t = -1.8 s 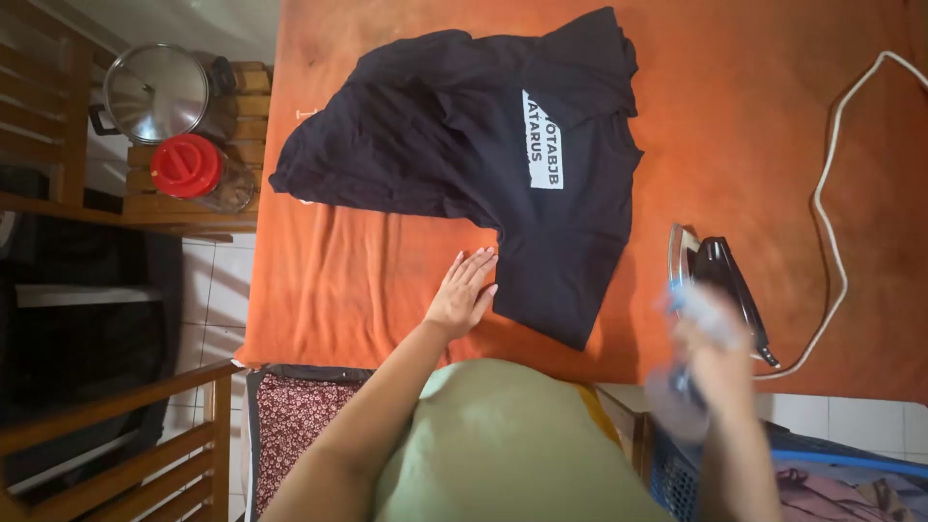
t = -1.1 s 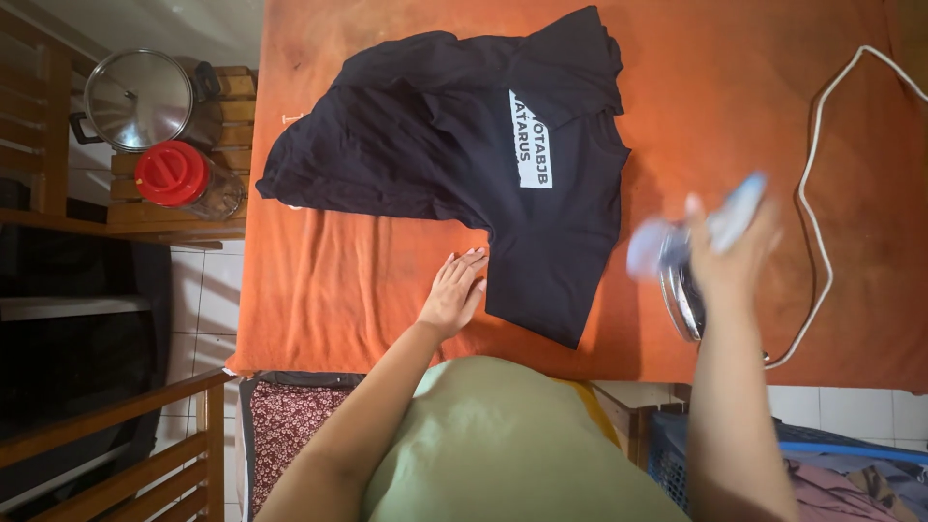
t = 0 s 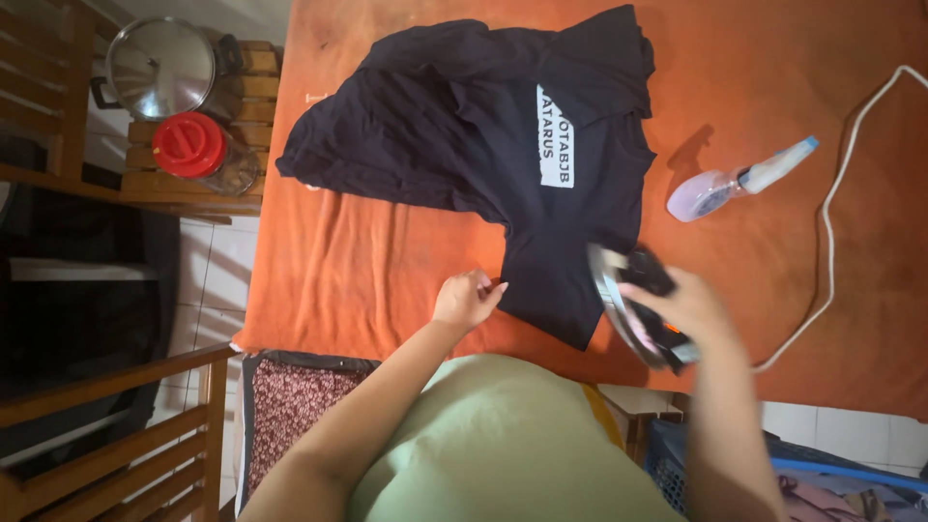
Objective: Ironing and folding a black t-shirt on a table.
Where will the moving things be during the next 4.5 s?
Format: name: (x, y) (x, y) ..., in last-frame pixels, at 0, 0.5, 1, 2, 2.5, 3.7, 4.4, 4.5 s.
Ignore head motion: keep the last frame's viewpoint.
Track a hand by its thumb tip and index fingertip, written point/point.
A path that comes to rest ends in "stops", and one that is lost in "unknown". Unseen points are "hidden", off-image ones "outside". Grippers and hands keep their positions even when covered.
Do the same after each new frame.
black clothes iron: (641, 304) (548, 267) (539, 238) (523, 281) (544, 297) (617, 260) (519, 243) (517, 250)
left hand: (502, 289)/(486, 291) (505, 276)/(486, 276) (492, 197)/(479, 203) (489, 206)/(484, 204) (482, 229)/(479, 219) (511, 282)/(511, 253) (492, 289)/(486, 266) (492, 289)/(485, 266)
right hand: (623, 290)/(645, 288) (549, 281)/(569, 263) (536, 260)/(545, 246) (515, 303)/(535, 290) (541, 315)/(562, 312) (613, 242)/(635, 267) (521, 243)/(544, 247) (523, 257)/(539, 251)

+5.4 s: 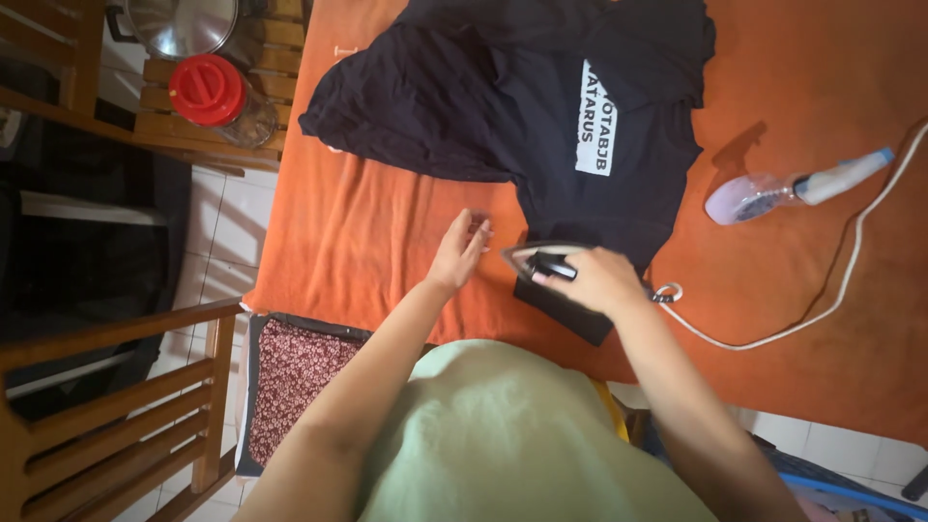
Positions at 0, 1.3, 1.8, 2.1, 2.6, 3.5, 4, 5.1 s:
black t-shirt: (532, 109) (532, 109) (532, 109) (532, 109) (532, 109) (532, 109) (526, 123) (563, 101)
black clothes iron: (563, 271) (619, 238) (620, 276) (565, 241) (564, 299) (760, 329) stops
clear spray bottle: (786, 191) (786, 191) (786, 191) (786, 191) (786, 191) (786, 191) (786, 191) outside
left hand: (485, 224)/(490, 218) (548, 261)/(564, 234) (550, 271)/(554, 231) (500, 266)/(495, 228) (496, 243)/(501, 210) (545, 285)/(563, 255) (607, 254)/(596, 222) (729, 182)/(717, 175)
right hand: (537, 279)/(551, 262) (622, 202)/(650, 234) (615, 260)/(633, 258) (547, 230)/(566, 222) (537, 302)/(541, 284) (718, 280)/(764, 286) (616, 246)/(619, 246) (896, 174)/outside

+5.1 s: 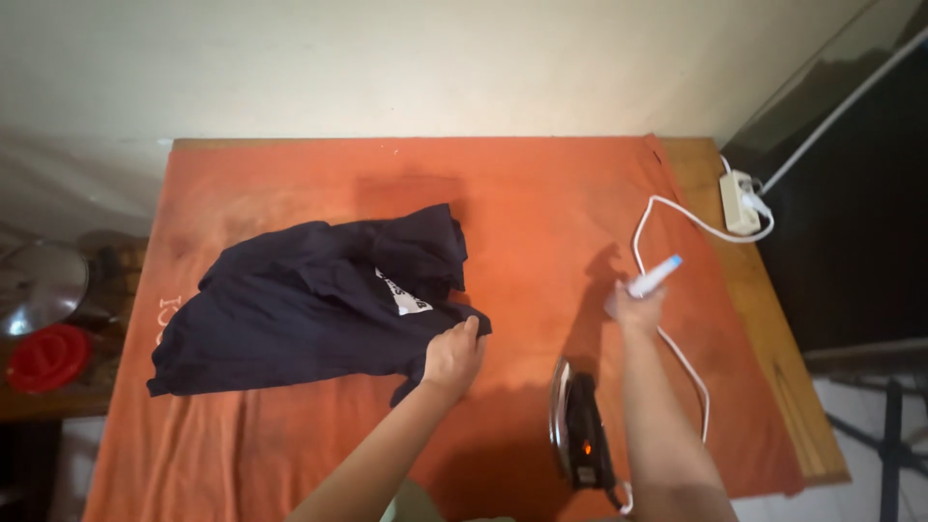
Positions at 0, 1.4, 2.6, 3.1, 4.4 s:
black t-shirt: (326, 307) (461, 164) (416, 146) (400, 293) (378, 298)
clear spray bottle: (639, 287) (603, 280) stops
left hand: (480, 336)/(470, 333) outside (94, 199)/(132, 212) (233, 405)/(246, 413) (283, 416)/(283, 406)
right hand: (620, 281)/(648, 280) (442, 275)/(457, 206) (600, 204)/(597, 169) (558, 357)/(587, 349) (517, 379)/(554, 352)

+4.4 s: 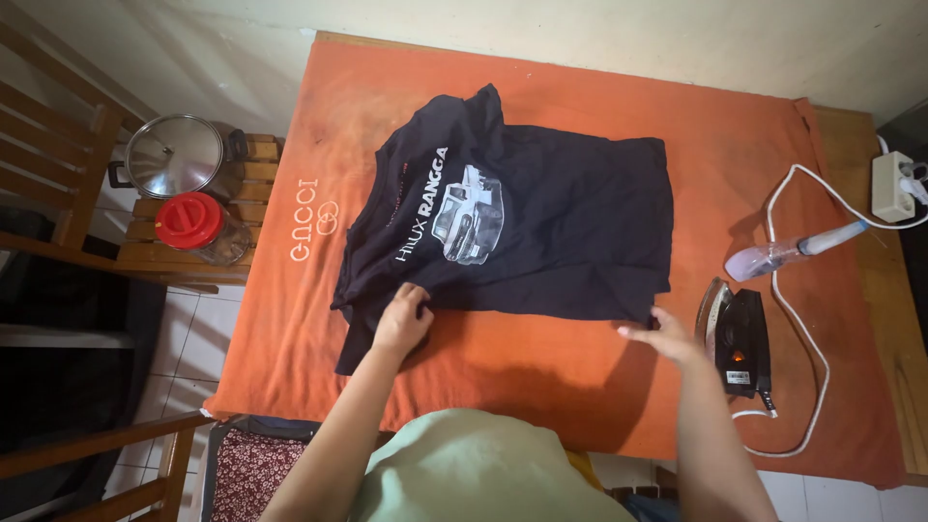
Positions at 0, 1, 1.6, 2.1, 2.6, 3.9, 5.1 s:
black t-shirt: (510, 225) (526, 173) (516, 170) (547, 224) outside (530, 232) (526, 239)
left hand: (426, 308)/(427, 299) (383, 200)/(388, 191) (356, 201)/(359, 196) (364, 156)/(372, 152) (261, 43)/outside (380, 269)/(366, 273) (467, 350)/(471, 315)
right hand: (626, 325)/(663, 308) (702, 218)/(698, 192) (793, 211)/(809, 205) (732, 141)/(745, 145) unknown

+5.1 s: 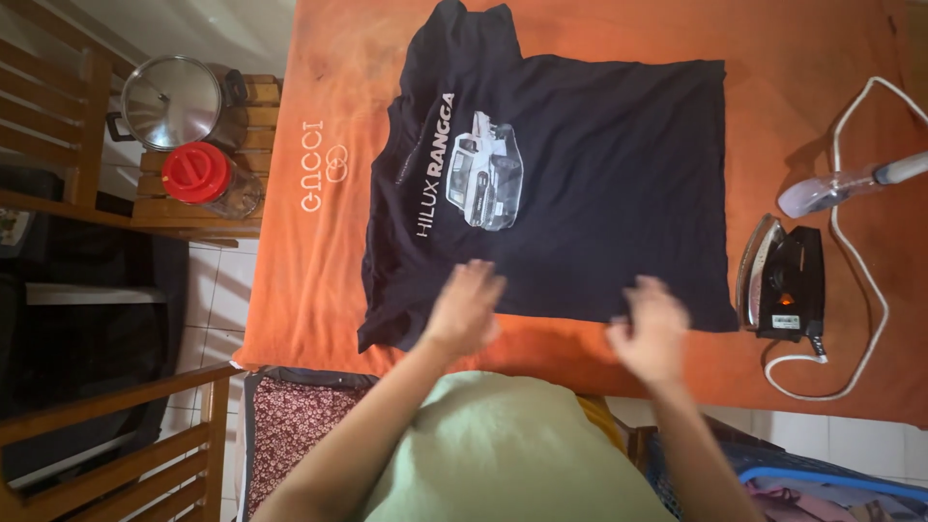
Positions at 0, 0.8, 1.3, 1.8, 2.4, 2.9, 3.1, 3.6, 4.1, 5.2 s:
black t-shirt: (548, 186) (548, 186) (547, 167) (539, 157) (533, 162) (537, 171) (530, 168) (529, 142) (541, 170) (548, 186)
left hand: (483, 308)/(487, 272) (446, 257)/(433, 252) (369, 196)/(349, 203) (406, 32)/(393, 49) outside outside/(401, 0) (411, 39)/(397, 48) (388, 85)/(375, 77) (396, 49)/(380, 53) (482, 24)/(478, 19)
right hand: (630, 318)/(641, 292) (652, 284)/(684, 265) (638, 200)/(674, 190) (574, 81)/(594, 70) outside outside (494, 8)/outside (524, 63)/(534, 43) (686, 87)/(709, 79) (721, 80)/(730, 85)

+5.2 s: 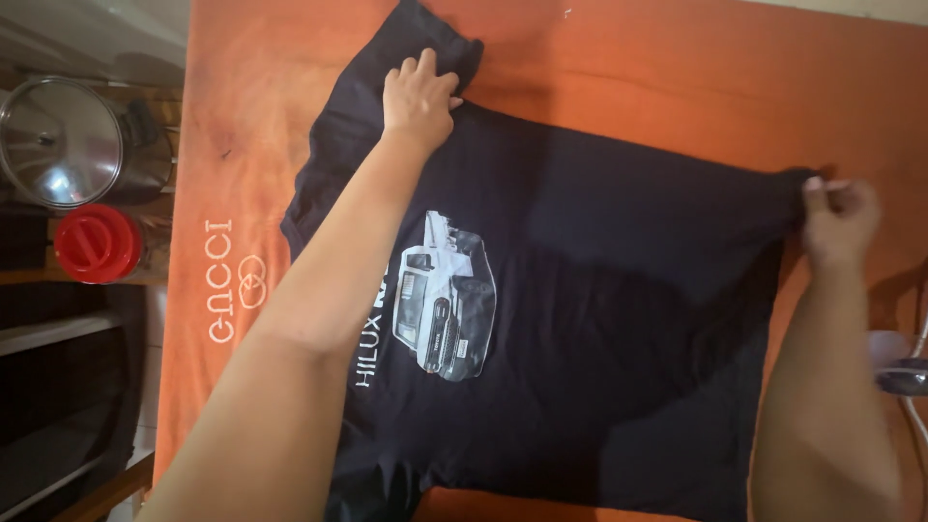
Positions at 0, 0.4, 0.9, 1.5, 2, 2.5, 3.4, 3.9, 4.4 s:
black t-shirt: (544, 304) (534, 297) (522, 312) (522, 312) (522, 312) (522, 312) (522, 312) (530, 306) (535, 329)
left hand: (459, 100)/(454, 91) (517, 166)/(530, 138) (541, 209)/(553, 160) (555, 508)/(578, 479) outside outside outside/(431, 504) (312, 461)/(268, 467) (303, 457)/(286, 455)
right hand: (808, 182)/(819, 190) (793, 187)/(814, 187) (661, 269)/(676, 232) (739, 398)/(785, 384) outside outside outside outside/(702, 520) (643, 498)/(684, 479)

